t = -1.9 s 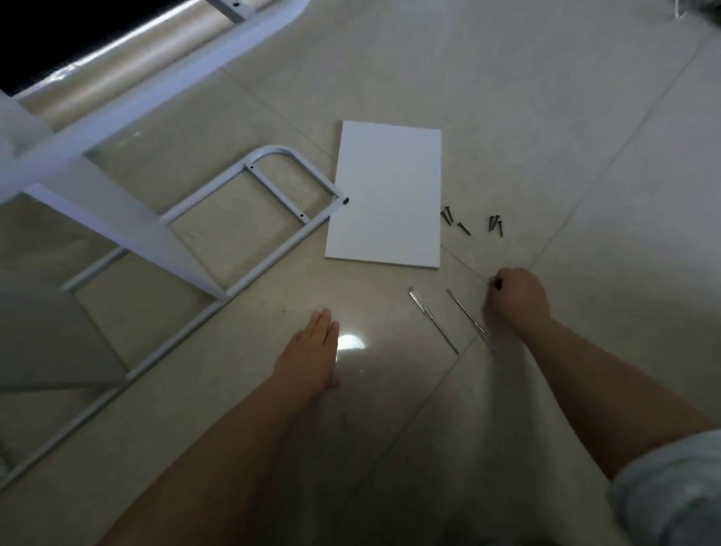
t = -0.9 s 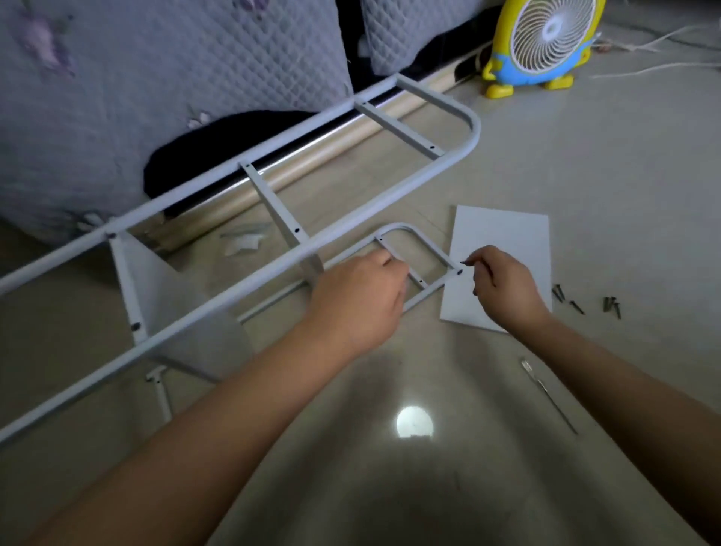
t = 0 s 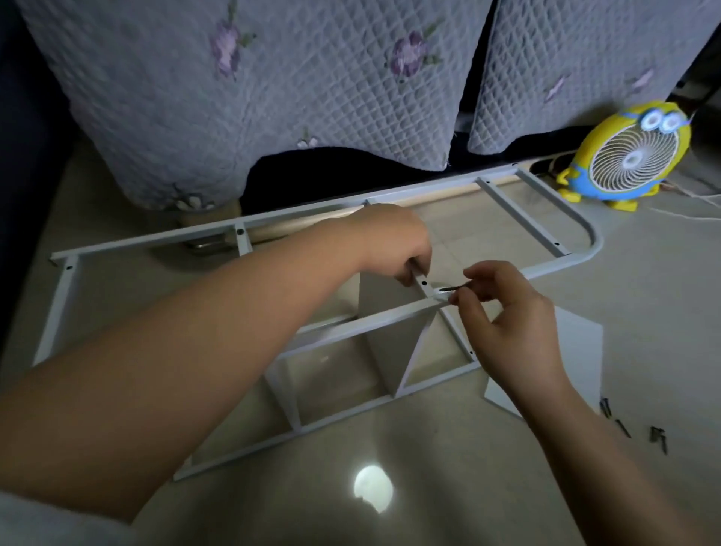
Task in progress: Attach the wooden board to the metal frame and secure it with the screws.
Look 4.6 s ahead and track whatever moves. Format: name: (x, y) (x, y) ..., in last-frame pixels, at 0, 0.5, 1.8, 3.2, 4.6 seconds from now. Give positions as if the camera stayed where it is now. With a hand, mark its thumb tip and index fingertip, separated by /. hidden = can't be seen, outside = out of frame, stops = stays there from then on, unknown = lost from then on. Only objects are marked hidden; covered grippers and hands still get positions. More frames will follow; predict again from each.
black screw: (451, 288) (441, 277) (438, 280) (438, 279) hidden
right hand: (460, 286)/(455, 270) (449, 273)/(441, 265) (430, 265)/(428, 272) (420, 271)/(428, 279) (414, 271)/(424, 284)

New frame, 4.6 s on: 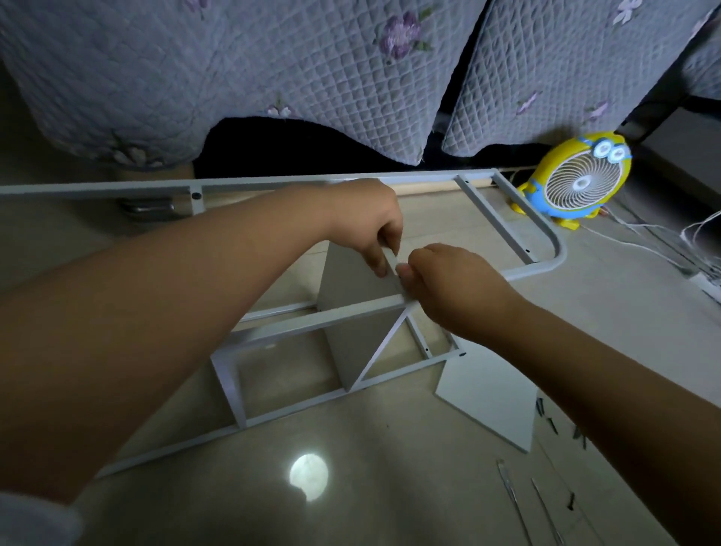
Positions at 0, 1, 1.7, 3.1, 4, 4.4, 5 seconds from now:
black screw: hidden hidden (328, 237) (400, 275) stops
clear-handled screwdriver: (546, 512) (556, 525) (578, 480) (479, 228) (493, 218) (464, 212) (466, 214)
left hand: (392, 269)/(400, 248) (468, 500)/(459, 452) (463, 471)/(468, 420) (414, 289)/(406, 286) (414, 287)/(397, 296) (412, 287)/(395, 297) (409, 287)/(384, 300)
right hand: (391, 263)/(399, 278) (559, 542)/outside (571, 501)/(565, 500) (499, 168)/(491, 192) (474, 161)/(475, 178) (443, 162)/(462, 183) (434, 179)/(453, 198)

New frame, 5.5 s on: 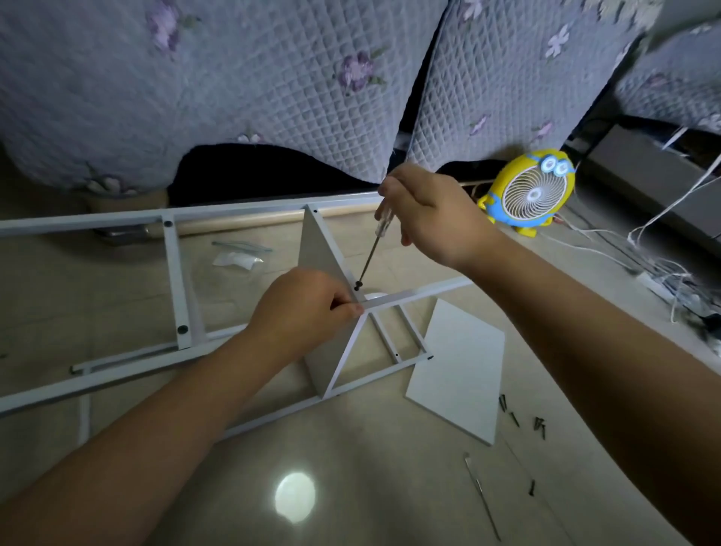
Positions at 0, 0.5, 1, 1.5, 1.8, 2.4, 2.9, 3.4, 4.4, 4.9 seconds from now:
left hand: (363, 299)/(352, 316) (363, 293)/(359, 299) (368, 292)/(352, 302) (358, 296)/(340, 298) (358, 294)/(338, 300) (356, 296)/(334, 307) (351, 304)/(317, 311) (348, 304)/(321, 317) (275, 221)/(258, 178) (279, 236)/(266, 188)
right hand: (381, 175)/(382, 200) (374, 195)/(402, 218) (384, 195)/(378, 205) (383, 182)/(412, 213) (396, 193)/(385, 197) (372, 174)/(405, 208) (376, 204)/(394, 219) (386, 202)/(395, 198) (384, 205)/(383, 198) (379, 193)/(410, 217)

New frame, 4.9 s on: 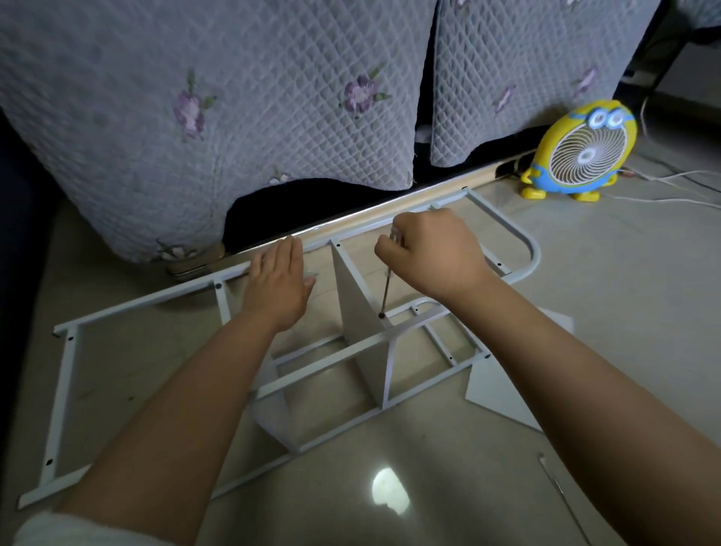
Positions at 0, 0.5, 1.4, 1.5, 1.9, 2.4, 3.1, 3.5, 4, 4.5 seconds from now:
clear-handled screwdriver: (390, 267) (399, 272) (406, 271) (407, 271) (409, 279) (414, 284) (388, 277) (477, 258) (649, 428) (583, 488)
left hand: (311, 273)/(292, 233) (363, 290)/(367, 280) (361, 290)/(361, 265) (362, 291)/(363, 265) (356, 306)/(361, 292) (360, 292)/(361, 275) (362, 290)/(368, 275) (360, 295)/(359, 301) (514, 341)/(514, 290) (514, 333)/(527, 282)
right hand: (381, 230)/(411, 249) (390, 240)/(390, 252) (399, 239)/(392, 230) (398, 253)/(398, 242) (427, 261)/(400, 241) (412, 258)/(416, 258) (372, 229)/(387, 246) (494, 231)/(496, 252) (657, 434)/(649, 434) (593, 498)/(594, 501)

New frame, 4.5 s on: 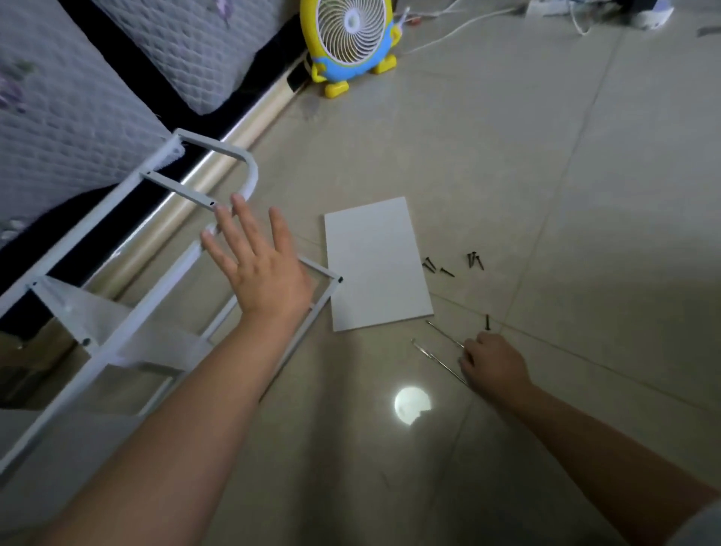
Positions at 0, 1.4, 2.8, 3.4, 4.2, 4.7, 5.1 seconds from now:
white metal rack frame with shelves: (90, 371) (90, 371) (104, 418) (108, 419) (111, 412) stops
black screw: (488, 322) (122, 262) (35, 305) (50, 309) stops
clear-handled screwdriver: (458, 343) (439, 328) stops
left hand: (292, 261)/(267, 203) (122, 359)/(88, 354) (8, 322)/(27, 348) (11, 315)/(34, 321) (4, 312)/(26, 290) stops
right hand: (465, 348)/(471, 348) (127, 254)/(136, 253) (24, 288)/(24, 286) (43, 292)/(36, 287) (35, 303)/(57, 301) (54, 296)/(51, 299) (44, 294)/(53, 299)

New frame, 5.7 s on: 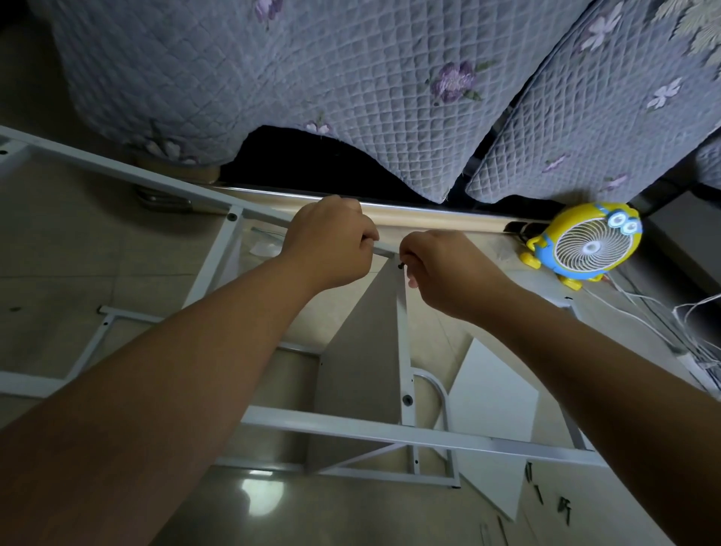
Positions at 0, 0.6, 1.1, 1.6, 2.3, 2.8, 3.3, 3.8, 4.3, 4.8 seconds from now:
white metal rack frame with shelves: (315, 358) (315, 357) (315, 355) (317, 357) (316, 357) (318, 361) (318, 360) (310, 345) (333, 378) (424, 406)
clear-handled screwdriver: (502, 531) (502, 531) (502, 531) (502, 531) (502, 531) (502, 531) (502, 531) (502, 531) (502, 531) outside
left hand: (368, 227)/(379, 223) (368, 226)/(381, 224) (367, 226)/(378, 225) (370, 226)/(380, 222) (370, 226)/(380, 227) (371, 227)/(381, 230) (374, 225)/(384, 222) (373, 229)/(377, 229) (518, 360)/(492, 348) (580, 466)/(602, 454)
right hand: (409, 253)/(401, 261) (425, 255)/(413, 260) (414, 255)/(404, 256) (409, 263)/(390, 250) (397, 245)/(404, 263) (405, 256)/(396, 245) (394, 256)/(401, 256) (394, 252)/(399, 253) (625, 400)/(599, 402) outside

